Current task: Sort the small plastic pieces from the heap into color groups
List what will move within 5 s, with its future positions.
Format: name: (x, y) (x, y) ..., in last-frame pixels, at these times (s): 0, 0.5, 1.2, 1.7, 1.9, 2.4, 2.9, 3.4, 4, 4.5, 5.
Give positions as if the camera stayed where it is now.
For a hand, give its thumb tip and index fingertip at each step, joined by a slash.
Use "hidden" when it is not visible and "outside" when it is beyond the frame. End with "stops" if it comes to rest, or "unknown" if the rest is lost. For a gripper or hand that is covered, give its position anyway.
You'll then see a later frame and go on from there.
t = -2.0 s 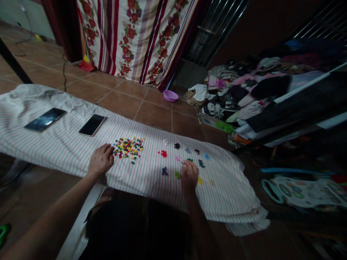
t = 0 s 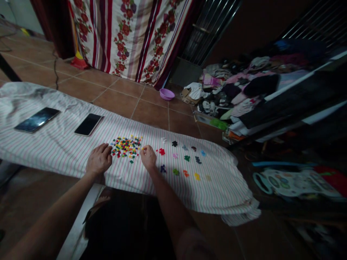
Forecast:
small yellow plastic piece: (142, 149) (166, 160) (201, 178) (197, 175) (196, 174) hidden hidden hidden hidden hidden hidden
left hand: (110, 154)/(112, 148) (110, 154)/(111, 149) (119, 168)/(108, 154) stops
right hand: (144, 151)/(143, 150) (167, 163)/(164, 160) (203, 182)/(199, 177) (200, 180)/(196, 174) (197, 177)/(195, 172) (194, 175)/(192, 172) (195, 176)/(193, 173) (194, 175)/(192, 172) (196, 181)/(191, 173) (196, 179)/(192, 172) (199, 184)/(197, 176)

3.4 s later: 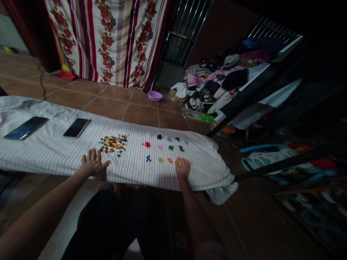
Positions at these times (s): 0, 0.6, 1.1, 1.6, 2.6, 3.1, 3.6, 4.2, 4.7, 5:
right hand: (178, 161)/(177, 159) (180, 166)/(175, 160) (179, 164)/(176, 159) (182, 167)/(181, 161) (179, 164)/(178, 158) (178, 163)/(176, 159) (193, 164)/(192, 160) (190, 163)/(187, 162) (191, 162)/(188, 161) (187, 160)/(184, 157)

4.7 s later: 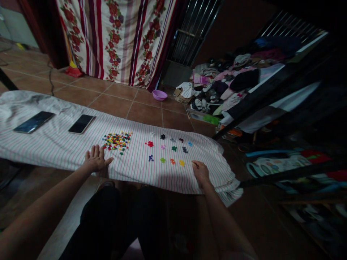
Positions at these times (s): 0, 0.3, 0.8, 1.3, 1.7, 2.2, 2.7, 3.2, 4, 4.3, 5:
right hand: (194, 164)/(191, 163) (190, 162)/(187, 158) (166, 163)/(162, 159) (158, 161)/(156, 156) (161, 163)/(157, 159) (161, 162)/(158, 158) (173, 165)/(168, 159) (173, 163)/(168, 162) (172, 164)/(169, 160) (175, 165)/(171, 160) (144, 150)/(142, 145)

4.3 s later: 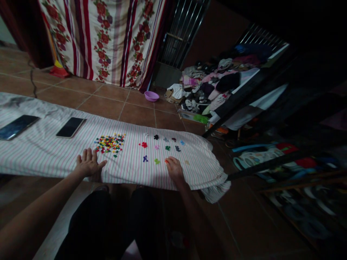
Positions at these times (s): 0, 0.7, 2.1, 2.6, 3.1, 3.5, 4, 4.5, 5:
small red plastic piece: hidden hidden hidden (122, 145) (124, 148) (140, 146) (149, 144) stops
left hand: (105, 160)/(93, 151) (105, 160)/(94, 151) (102, 163)/(95, 153) (98, 167)/(95, 157) (97, 170)/(91, 161) (102, 165)/(93, 158) (104, 165)/(95, 158) unknown
right hand: (169, 164)/(165, 160) (138, 151)/(136, 146) (133, 164)/(128, 161) (125, 151)/(122, 146) (125, 151)/(123, 150) (141, 150)/(139, 147) (151, 146)/(148, 144) (149, 147)/(146, 143) (148, 146)/(145, 143)

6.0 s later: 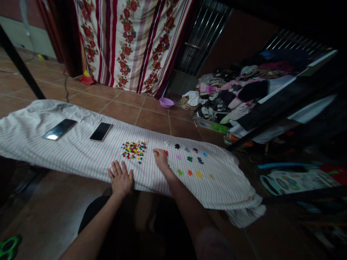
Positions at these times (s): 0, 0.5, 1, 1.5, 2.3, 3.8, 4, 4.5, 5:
small orange plastic piece: hidden (142, 152) (143, 151) (152, 152) (191, 170) hidden hidden hidden hidden
right hand: (156, 153)/(152, 151) (145, 154)/(141, 153) (144, 154)/(142, 153) (153, 156)/(151, 152) (194, 173)/(189, 169) (180, 168)/(175, 164) (171, 166)/(165, 164) (150, 162)/(145, 160) (140, 155)/(139, 155)

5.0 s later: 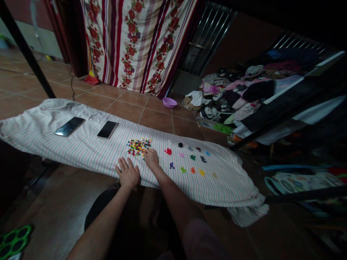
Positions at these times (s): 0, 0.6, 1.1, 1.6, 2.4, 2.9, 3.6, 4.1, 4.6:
small orange plastic piece: hidden hidden hidden (141, 152) (145, 152) (156, 159) (195, 172) (195, 172) (192, 171)
right hand: (145, 153)/(143, 153) (144, 152)/(143, 153) (144, 151)/(143, 152) (141, 152)/(141, 153) (145, 151)/(144, 151) (156, 157)/(155, 158) (196, 173)/(194, 171) (197, 176)/(194, 171) (191, 173)/(191, 167)

